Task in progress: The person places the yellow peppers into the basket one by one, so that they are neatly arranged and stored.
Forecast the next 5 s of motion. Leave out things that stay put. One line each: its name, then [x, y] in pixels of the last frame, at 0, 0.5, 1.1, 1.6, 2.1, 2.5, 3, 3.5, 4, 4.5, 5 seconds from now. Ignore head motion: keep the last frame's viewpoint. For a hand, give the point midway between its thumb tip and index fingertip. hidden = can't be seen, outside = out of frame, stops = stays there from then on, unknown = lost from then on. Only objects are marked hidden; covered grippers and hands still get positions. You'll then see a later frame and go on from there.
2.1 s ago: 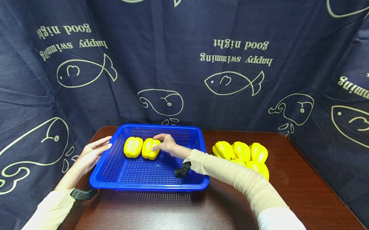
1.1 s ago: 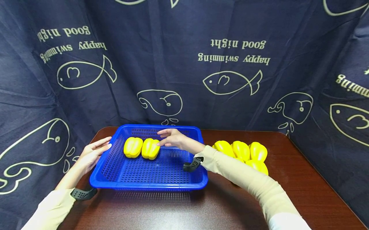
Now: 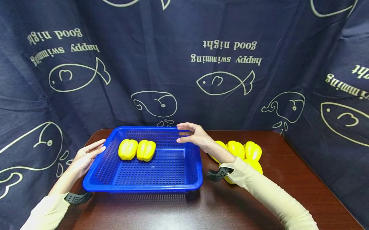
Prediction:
right hand: [177, 134] [196, 139] [219, 141] [237, 140] [252, 140] [258, 143] [258, 146] [255, 148] stops

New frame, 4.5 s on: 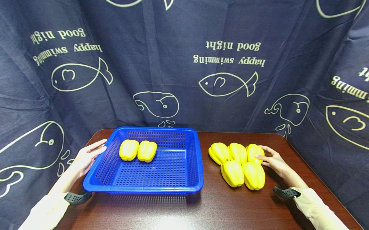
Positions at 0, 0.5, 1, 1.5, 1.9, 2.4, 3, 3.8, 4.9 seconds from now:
yellow bell pepper: [255, 154] [256, 153] [258, 152] [259, 149] [256, 146] [249, 145] [235, 142] [214, 140] [180, 137]
right hand: [258, 152] [258, 152] [261, 149] [263, 145] [260, 142] [252, 140] [238, 138] [216, 135] [182, 132]

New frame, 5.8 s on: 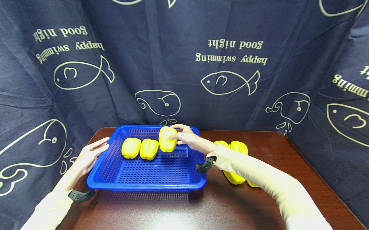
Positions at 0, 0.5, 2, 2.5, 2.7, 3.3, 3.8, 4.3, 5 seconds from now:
yellow bell pepper: [168, 139] [166, 142] [167, 150] stops
right hand: [169, 134] [167, 138] [166, 145] [166, 145] [167, 145] [169, 143] [173, 138] [185, 133] [204, 134]

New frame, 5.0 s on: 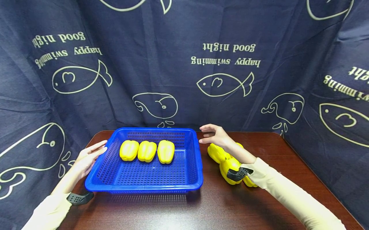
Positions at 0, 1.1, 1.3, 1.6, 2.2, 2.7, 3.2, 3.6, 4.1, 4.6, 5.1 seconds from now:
yellow bell pepper: [250, 181] [250, 181] [250, 181] [250, 181] [250, 181] [250, 181] [254, 173] [253, 172] [253, 172] [255, 168] [254, 164]
right hand: [200, 135] [233, 142] [239, 145] [246, 150] [254, 160] [254, 166] [254, 167] [253, 168] [254, 168] [256, 165] [255, 161]

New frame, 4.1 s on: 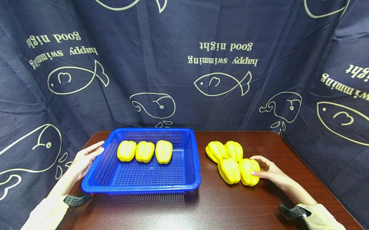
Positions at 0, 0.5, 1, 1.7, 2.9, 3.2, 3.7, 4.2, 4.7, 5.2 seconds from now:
yellow bell pepper: [249, 172] [251, 169] [250, 164] [246, 157] [215, 147] [204, 147] [188, 152] [171, 156] [157, 155] [145, 155]
right hand: [252, 167] [254, 164] [253, 160] [248, 152] [217, 140] [207, 141] [190, 145] [171, 149] [158, 148] [145, 149]

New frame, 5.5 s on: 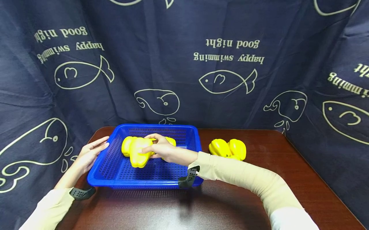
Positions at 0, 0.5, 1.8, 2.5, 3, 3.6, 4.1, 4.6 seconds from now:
yellow bell pepper: [141, 153] [133, 156] [127, 165] [122, 166] stops
right hand: [142, 146] [134, 150] [127, 159] [123, 161] [122, 162] [124, 161] [127, 158] [133, 151]

